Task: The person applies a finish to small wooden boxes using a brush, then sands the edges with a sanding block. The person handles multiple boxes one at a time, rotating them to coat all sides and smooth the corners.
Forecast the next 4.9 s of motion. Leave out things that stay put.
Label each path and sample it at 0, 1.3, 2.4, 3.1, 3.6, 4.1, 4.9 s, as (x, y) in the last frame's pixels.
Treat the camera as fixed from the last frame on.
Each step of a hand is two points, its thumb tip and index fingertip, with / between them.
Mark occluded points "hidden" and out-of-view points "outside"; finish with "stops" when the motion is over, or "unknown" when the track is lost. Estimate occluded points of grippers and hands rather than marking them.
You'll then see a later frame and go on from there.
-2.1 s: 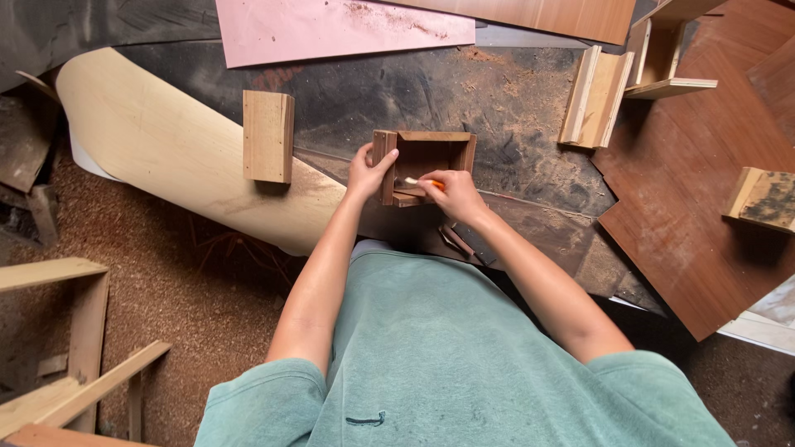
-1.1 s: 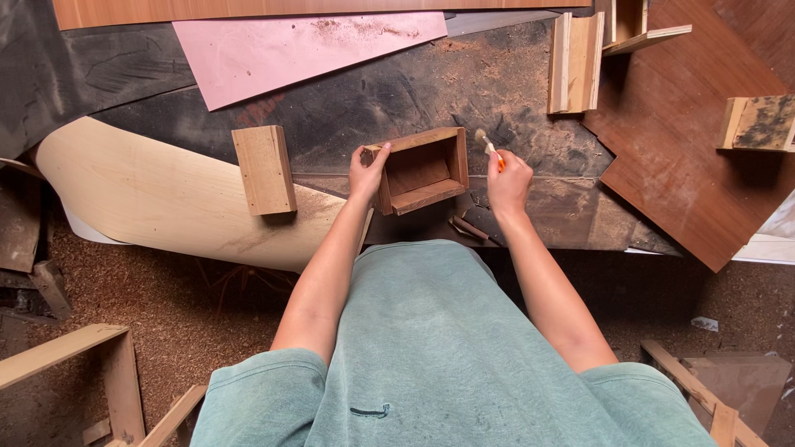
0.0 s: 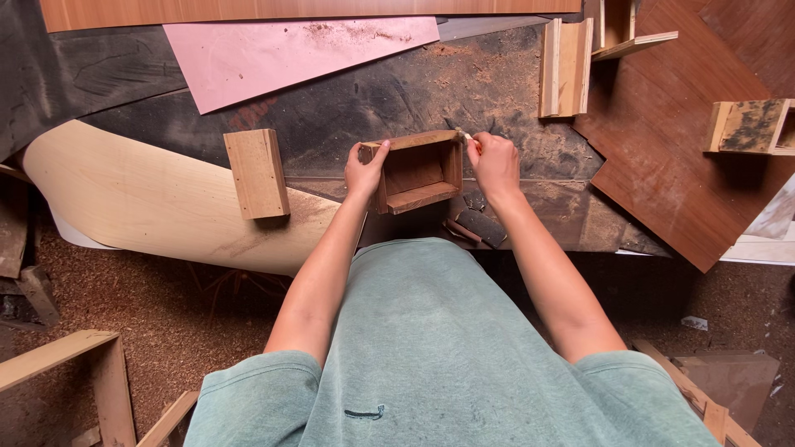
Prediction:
dark brown wooden box: (414, 171) (446, 154) (428, 121) (413, 135) (396, 124) (351, 128) (313, 158)
paintbrush with orange-tipped handle: (468, 139) hidden (491, 177) stops
left hand: (387, 144)/(357, 144) (399, 170)/(394, 117) (397, 121)/(416, 127) (408, 125)/(411, 137) (414, 126)/(422, 126) (334, 178)/(319, 171) (293, 193)/(250, 172)
right hand: (469, 141)/(474, 141) (475, 181)/(506, 151) (421, 210)/(423, 162) (443, 152)/(471, 111) (423, 133)/(426, 126) (383, 137)/(378, 120) (348, 159)/(348, 128)

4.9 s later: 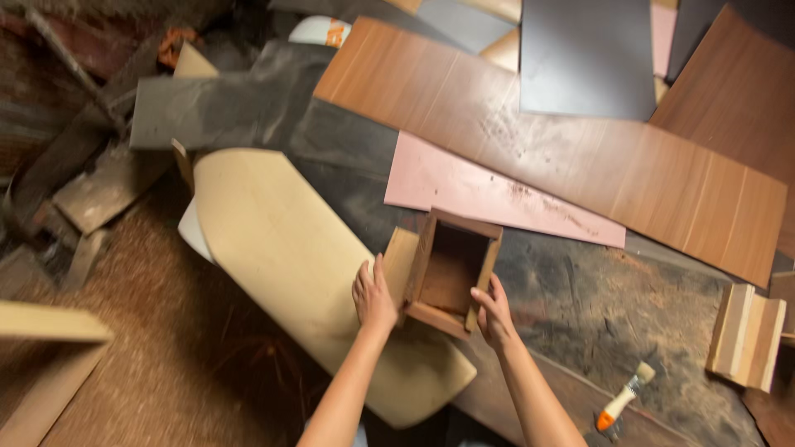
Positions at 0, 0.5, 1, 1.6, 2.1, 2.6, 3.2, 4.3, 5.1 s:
dark brown wooden box: (451, 273) (457, 252) (414, 214) (378, 193) (391, 207) (392, 199) (403, 239) stops
wooden lid with two side rails: (399, 264) (377, 243) (331, 222) (392, 232) (467, 222) (446, 227) (492, 333) stops
left hand: (391, 293)/(375, 254) (394, 275)/(357, 230) (360, 240)/(316, 209) (378, 241)/(406, 242) (423, 238)/(411, 218) (413, 236)/(409, 219) (446, 261)/(439, 238) (635, 429)/(648, 373) outside
right hand: (473, 291)/(476, 267) (480, 276)/(481, 262) (432, 228)/(439, 221) (412, 250)/(416, 242) (482, 234)/(489, 245) (458, 238)/(470, 247) (450, 255)/(464, 247) (624, 378)/(584, 327) outside

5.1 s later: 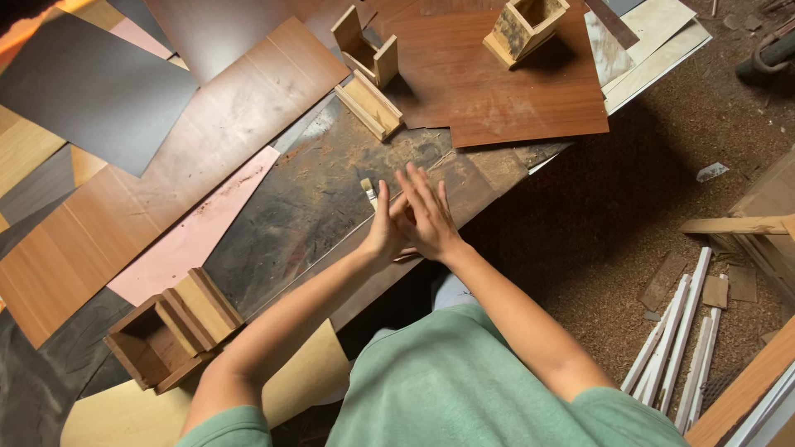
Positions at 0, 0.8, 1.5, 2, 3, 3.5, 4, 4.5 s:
paintbrush with orange-tipped handle: (371, 196) (371, 196) (371, 196) (371, 196) (371, 196) (371, 196) (371, 196) (346, 211)
light plywood box with wide base: (527, 25) (527, 25) (527, 25) (495, 138) (473, 166) (430, 191) (401, 191) (297, 224)
left hand: (379, 183)/(422, 186) (464, 133)/(458, 107) (640, 85)/(635, 73) (605, 91)/(598, 71) (501, 84)/(499, 89) (400, 149)/(387, 155) (363, 160)/(328, 163) (292, 183)/(229, 204)
right hand: (398, 219)/(404, 173) (473, 110)/(451, 87) (620, 108)/(605, 107) (616, 114)/(605, 112) (550, 100)/(563, 46) (406, 159)/(441, 93) (360, 180)/(384, 104) (348, 207)/(349, 201)

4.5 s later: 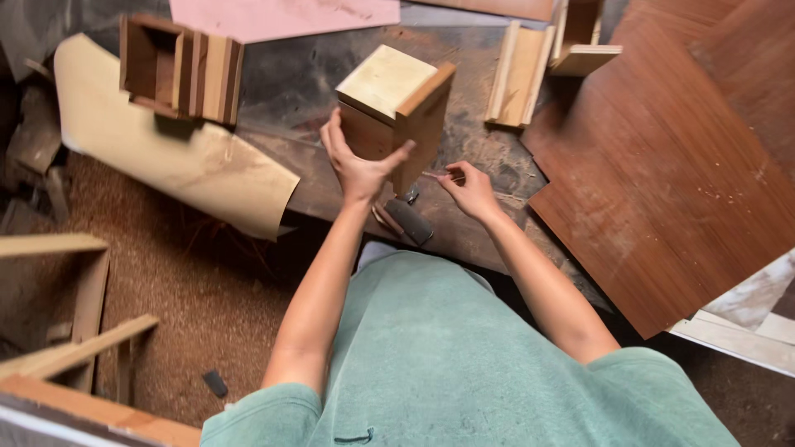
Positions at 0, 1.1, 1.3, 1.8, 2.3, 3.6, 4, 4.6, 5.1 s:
paintbrush with orange-tipped handle: (437, 175) (425, 170) (463, 210) (471, 179) (454, 168) (482, 176) (460, 170) (475, 168) (493, 205)
light plywood box with wide base: (396, 114) (416, 123) (409, 114) (407, 133) (412, 152) (422, 153) (406, 160) (417, 163) (420, 157)
left hand: (410, 144)/(341, 107) (400, 138)/(363, 102) (398, 139)/(356, 102) (398, 154)/(358, 121) (399, 157)/(367, 130) (407, 193)/(385, 129) (403, 206)/(399, 134) (413, 201)/(395, 134) (401, 143)/(386, 136)
right hand: (442, 178)/(449, 168) (437, 198)/(442, 201) (467, 224)/(472, 229) (474, 193)/(477, 198) (455, 190)/(458, 191) (488, 192)/(492, 193) (454, 178)/(464, 179) (478, 183)/(480, 179) (494, 193)/(495, 195)

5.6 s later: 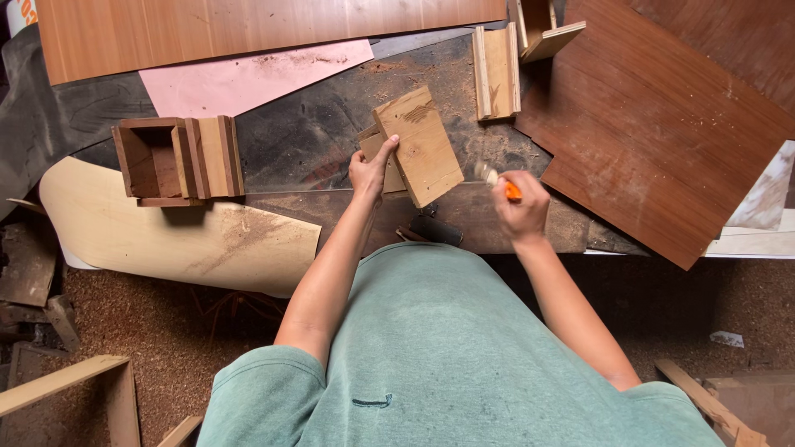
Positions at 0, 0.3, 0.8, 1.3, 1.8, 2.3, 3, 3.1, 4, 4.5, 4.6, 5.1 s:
paintbrush with orange-tipped handle: (498, 181) (459, 190) (438, 198) (437, 204) (446, 187) (462, 181) (458, 162) (442, 181) (494, 155) (482, 150) stops
light plywood box with wide base: (412, 147) (414, 149) (409, 155) (399, 169) (399, 177) (415, 156) (422, 177) (425, 178) (444, 167) (437, 161) (433, 157) (418, 159)
left hand: (395, 140)/(374, 150) (398, 142)/(374, 152) (406, 148)/(370, 156) (421, 162)/(367, 157) (377, 219)/(368, 192) (416, 173)/(408, 165) (401, 153)/(404, 160) (405, 155)/(409, 161) (445, 164)/(438, 157) (411, 145)/(414, 147) (405, 142)/(409, 144) (399, 147)/(401, 149)
right hand: (500, 178)/(499, 180) (467, 188)/(465, 189) (441, 199)/(439, 195) (435, 206)/(436, 200) (450, 191)/(449, 183) (469, 169)/(470, 170) (460, 179)/(464, 170) (446, 186)/(446, 183) (504, 163)/(504, 157) (489, 156)/(485, 155) (497, 147)/(494, 148) (484, 146)/(483, 143)

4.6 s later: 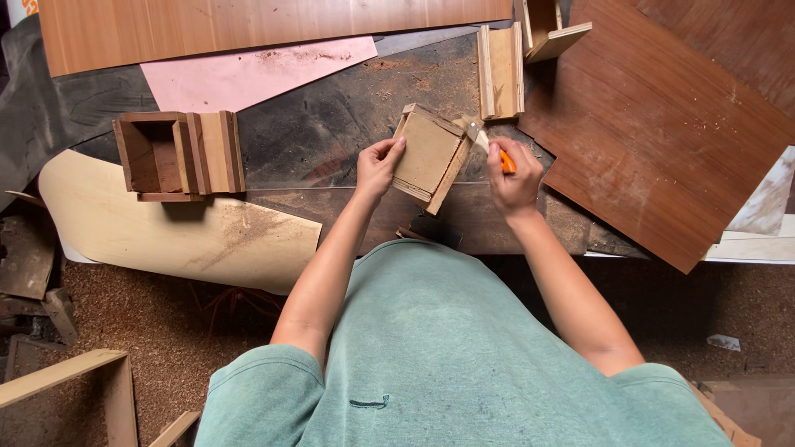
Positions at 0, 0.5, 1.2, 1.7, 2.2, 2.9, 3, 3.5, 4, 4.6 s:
paintbrush with orange-tipped handle: (486, 144) (480, 145) (451, 144) (431, 127) (446, 148) (449, 144) (454, 145) (463, 160) (489, 148) (476, 167)
light plywood box with wide base: (431, 156) (417, 158) (395, 163) (400, 158) (413, 156) (414, 151) (416, 143) (417, 154) stops
left hand: (403, 141)/(407, 143) (397, 147)/(399, 148) (400, 188)/(393, 177) (391, 171)/(388, 171) (398, 180)/(391, 185) (401, 177)/(399, 180) (402, 174)/(400, 178) (412, 180)/(405, 183) (423, 183)/(418, 178) (421, 186)/(418, 181)
right hand: (495, 147)/(492, 147) (481, 146)/(481, 142) (454, 166)/(448, 150) (428, 157)/(435, 136) (435, 173)/(446, 148) (437, 170)/(448, 146) (438, 172)/(450, 149) (443, 187)/(462, 155) (491, 153)/(493, 147) (488, 186)/(482, 170)

